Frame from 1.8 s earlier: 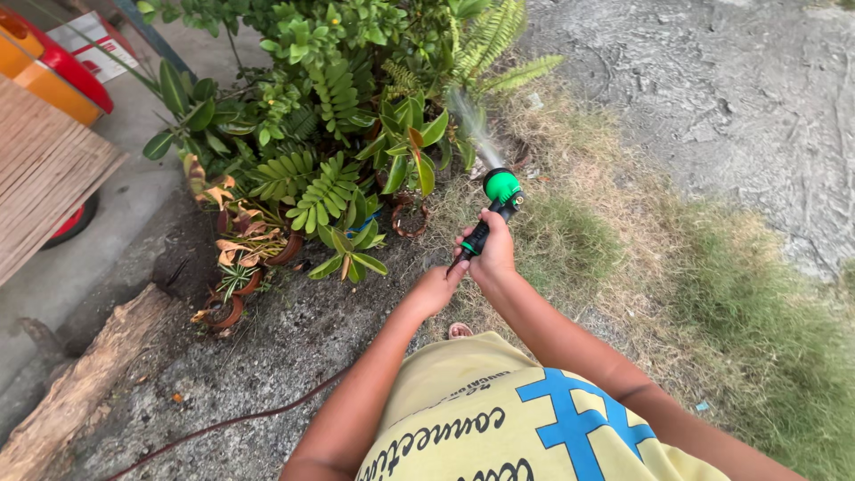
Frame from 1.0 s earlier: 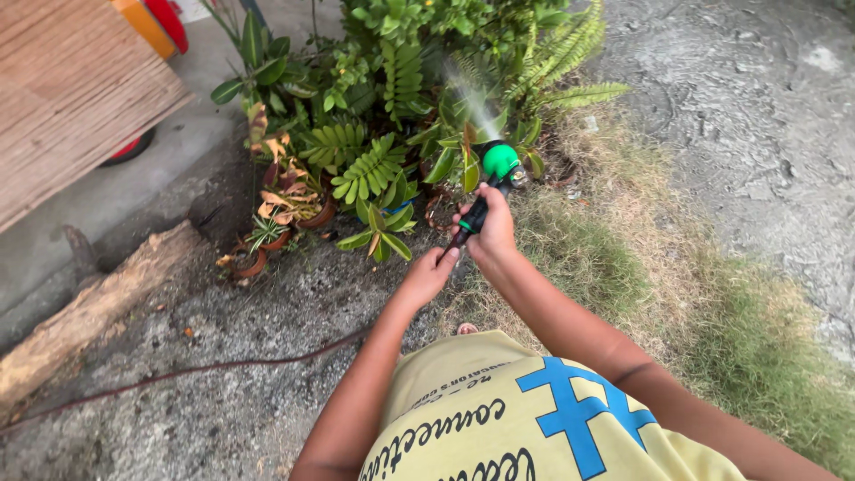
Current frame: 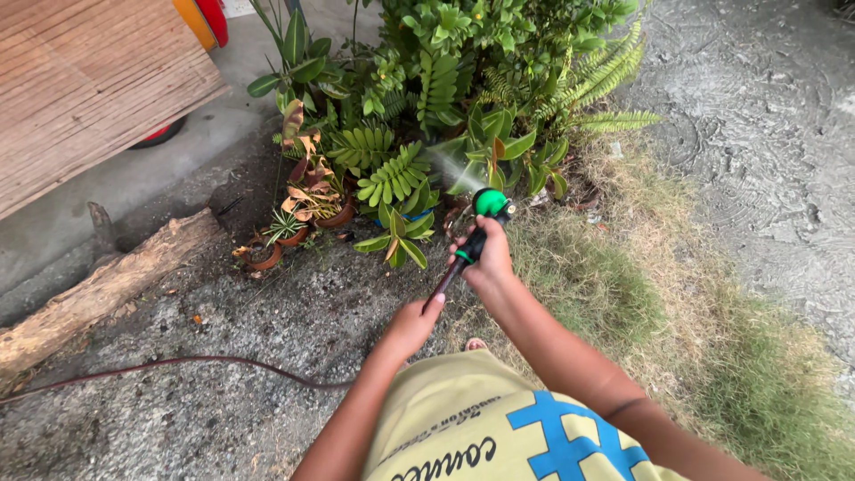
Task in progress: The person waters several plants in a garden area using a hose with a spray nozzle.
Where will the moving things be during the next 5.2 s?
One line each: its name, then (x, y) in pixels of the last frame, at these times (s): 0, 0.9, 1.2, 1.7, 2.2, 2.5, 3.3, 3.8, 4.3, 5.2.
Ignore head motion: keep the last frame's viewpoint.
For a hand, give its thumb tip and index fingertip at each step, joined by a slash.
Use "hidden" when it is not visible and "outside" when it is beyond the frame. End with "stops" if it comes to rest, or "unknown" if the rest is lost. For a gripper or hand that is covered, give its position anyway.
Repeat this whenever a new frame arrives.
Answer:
green and black spray nozzle: (486, 218) (419, 207) (385, 225) (365, 237) (345, 243) (334, 244) (344, 237) (332, 247) (300, 258) (329, 216)
dark reddish-brown garden hose: (436, 294) (390, 294) (367, 311) (357, 327) (344, 334) (337, 339) (343, 330) (333, 333) (306, 345) (312, 312)
left hand: (441, 298)/(433, 319) (394, 298)/(394, 327) (374, 311)/(380, 340) (365, 324)/(371, 351) (349, 331)/(360, 353) (345, 334)/(356, 362) (351, 322)/(360, 357) (341, 324)/(347, 362) (311, 339)/(316, 381) (321, 307)/(319, 350)
right hand: (480, 217)/(474, 228) (414, 206)/(409, 220) (378, 222)/(377, 238) (359, 238)/(359, 251) (340, 246)/(340, 258) (329, 249)/(332, 260) (336, 238)/(340, 251) (323, 245)/(329, 259) (290, 257)/(297, 270) (318, 218)/(325, 229)

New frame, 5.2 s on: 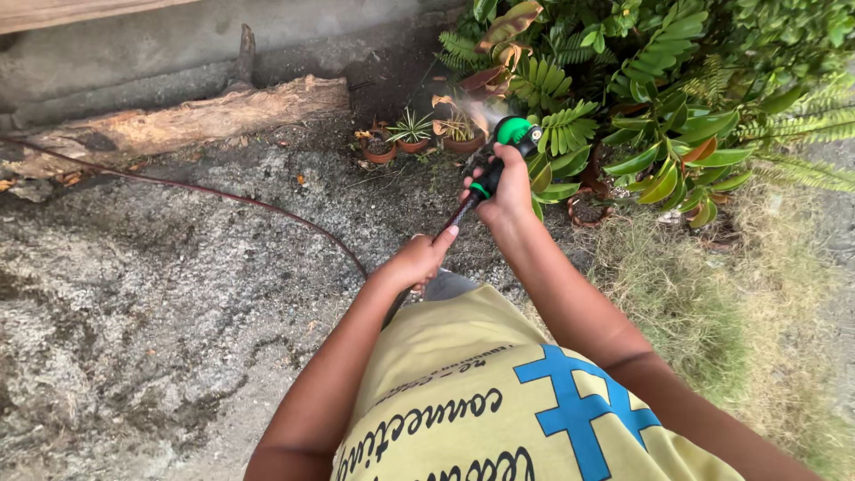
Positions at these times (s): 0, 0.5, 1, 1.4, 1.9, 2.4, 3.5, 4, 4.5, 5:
green and black spray nozzle: (506, 148) (505, 89) (473, 40) (430, 21) (380, 11) outside outside outside outside outside
dark reddish-brown garden hose: (444, 231) (435, 170) (407, 121) (370, 98) (322, 84) (325, 52) outside outside outside outside
left hand: (453, 231)/(431, 268) (445, 171)/(426, 206) (414, 121)/(403, 146) (378, 103)/(382, 111) (333, 86)/(337, 96) (335, 56)/(339, 65) outside outside outside outside
right hand: (497, 145)/(494, 158) (493, 87)/(489, 96) (458, 42)/(455, 52) (412, 23)/(411, 32) (364, 11)/(364, 19) outside outside outside outside outside

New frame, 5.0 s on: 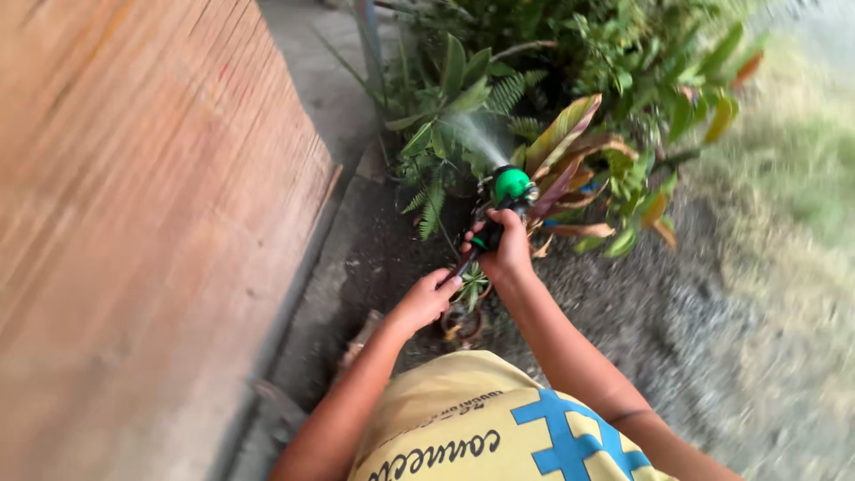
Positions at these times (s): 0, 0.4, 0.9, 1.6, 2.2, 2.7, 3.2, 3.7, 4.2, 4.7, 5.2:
green and black spray nozzle: (506, 200) (503, 203) (550, 185) (690, 131) (692, 118) (647, 145) (580, 148) (562, 150) (497, 166) (465, 175) (458, 185)
dark reddish-brown garden hose: (452, 275) (443, 277) (473, 267) (566, 216) (568, 211) (539, 224) (505, 233) (494, 239) (453, 251) (432, 257) (434, 259)
left hand: (461, 281)/(462, 286) (441, 284)/(447, 292) (487, 274)/(474, 273) (586, 222)/(565, 221) (594, 219)/(580, 210) (559, 230)/(548, 222) (523, 234)/(509, 240) (512, 242)/(499, 242) (470, 251)/(458, 252) (448, 257)/(439, 258) (447, 259)/(435, 264)
right hand: (497, 214)/(491, 216) (487, 218)/(482, 217) (528, 201)/(529, 203) (665, 144)/(649, 148) (659, 136)/(653, 139) (620, 157)/(615, 161) (563, 159)/(560, 163) (547, 161)/(541, 167) (485, 174)/(482, 181) (457, 184)/(454, 190) (450, 191)/(449, 198)

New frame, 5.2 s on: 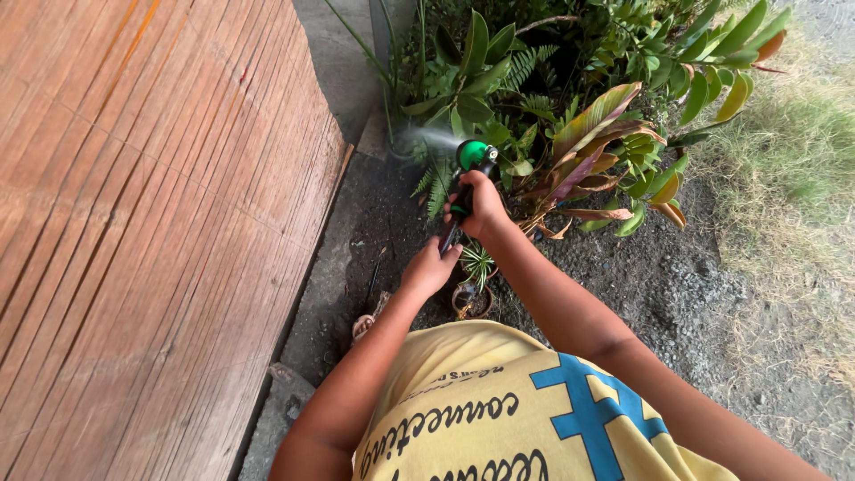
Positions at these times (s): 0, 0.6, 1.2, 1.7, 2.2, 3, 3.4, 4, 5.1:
green and black spray nozzle: (472, 170) (471, 183) (461, 173) (448, 165) (446, 166) (464, 186) (470, 185) (546, 197) (557, 238)
dark reddish-brown garden hose: (445, 247) (437, 243) (416, 239) (401, 231) (402, 231) (409, 246) (416, 248) (482, 255) (495, 290)
left hand: (459, 247)/(445, 251) (448, 241)/(441, 249) (426, 226)/(423, 256) (417, 223)/(410, 249) (415, 223)/(409, 251) (424, 240)/(418, 261) (431, 241)/(425, 262) (494, 250)/(482, 263) (511, 289)/(492, 293)
right hand: (463, 176)/(461, 183) (458, 194)/(452, 200) (442, 191)/(447, 189) (425, 184)/(431, 185) (424, 184)/(431, 184) (438, 205)/(444, 204) (444, 209)/(450, 203) (518, 218)/(521, 211) (539, 252)/(532, 250)

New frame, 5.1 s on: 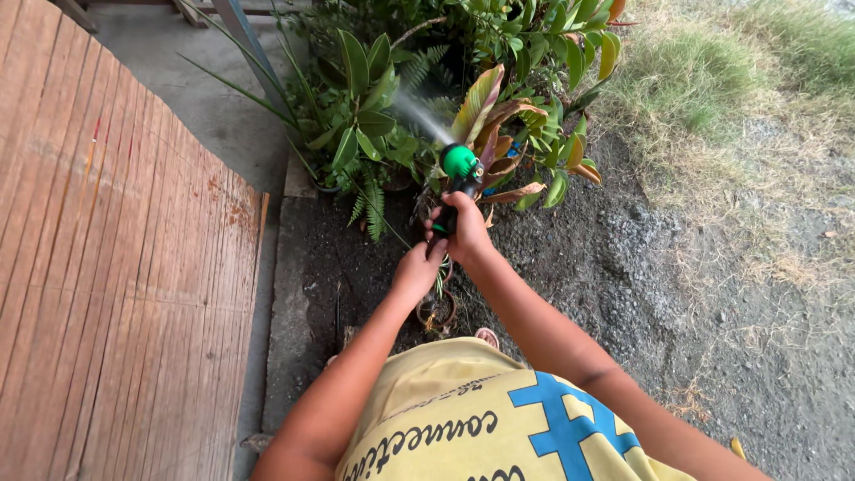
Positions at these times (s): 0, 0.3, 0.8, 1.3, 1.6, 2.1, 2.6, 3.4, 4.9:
green and black spray nozzle: (460, 178) (446, 169) (436, 196) (441, 204) (446, 201) (465, 168) (514, 124) (486, 99) (476, 110)
dark reddish-brown garden hose: (430, 249) (418, 244) (414, 259) (420, 262) (423, 259) (426, 246) (460, 221) (446, 194) (443, 197)
left hand: (444, 241)/(435, 255) (430, 236)/(425, 250) (426, 251)/(424, 266) (432, 255)/(431, 270) (435, 253)/(433, 273) (438, 238)/(433, 249) (475, 209)/(466, 223) (460, 185)/(458, 208) (456, 187)/(455, 210)
right hand: (448, 197)/(445, 198) (434, 190)/(432, 192) (426, 206)/(424, 211) (431, 212)/(431, 218) (436, 208)/(434, 216) (445, 196)/(448, 191) (488, 154)/(492, 153) (467, 117)/(474, 124) (461, 128)/(463, 131)

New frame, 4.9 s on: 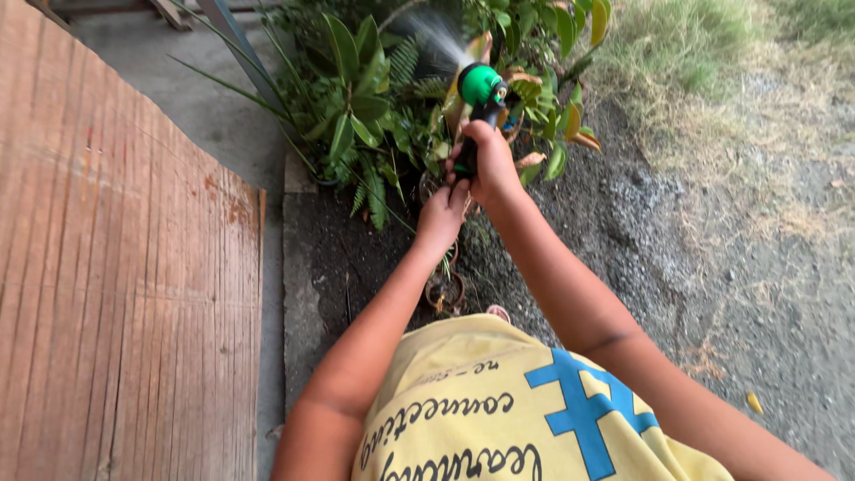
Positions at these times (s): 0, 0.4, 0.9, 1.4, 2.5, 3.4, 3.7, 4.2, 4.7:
green and black spray nozzle: (481, 107) (487, 110) (479, 111) (476, 113) (533, 121) (514, 138) (500, 149) (477, 154) (471, 156)
dark reddish-brown garden hose: (452, 192) (457, 193) (453, 195) (448, 201) (479, 212) (467, 225) (459, 229) (445, 235) (442, 236)
left hand: (464, 182)/(463, 204) (468, 185)/(466, 209) (464, 186)/(463, 209) (459, 190)/(458, 209) (493, 202)/(488, 215) (482, 214)/(475, 227) (474, 219)/(468, 232) (458, 224)/(456, 243) (455, 225)/(452, 246)
right hand: (468, 125)/(469, 127) (473, 128)/(472, 133) (468, 129)/(466, 133) (463, 135)/(466, 138) (511, 152)/(514, 149) (495, 163)/(497, 162) (483, 170)/(484, 169) (462, 175)/(464, 175) (457, 176)/(458, 176)

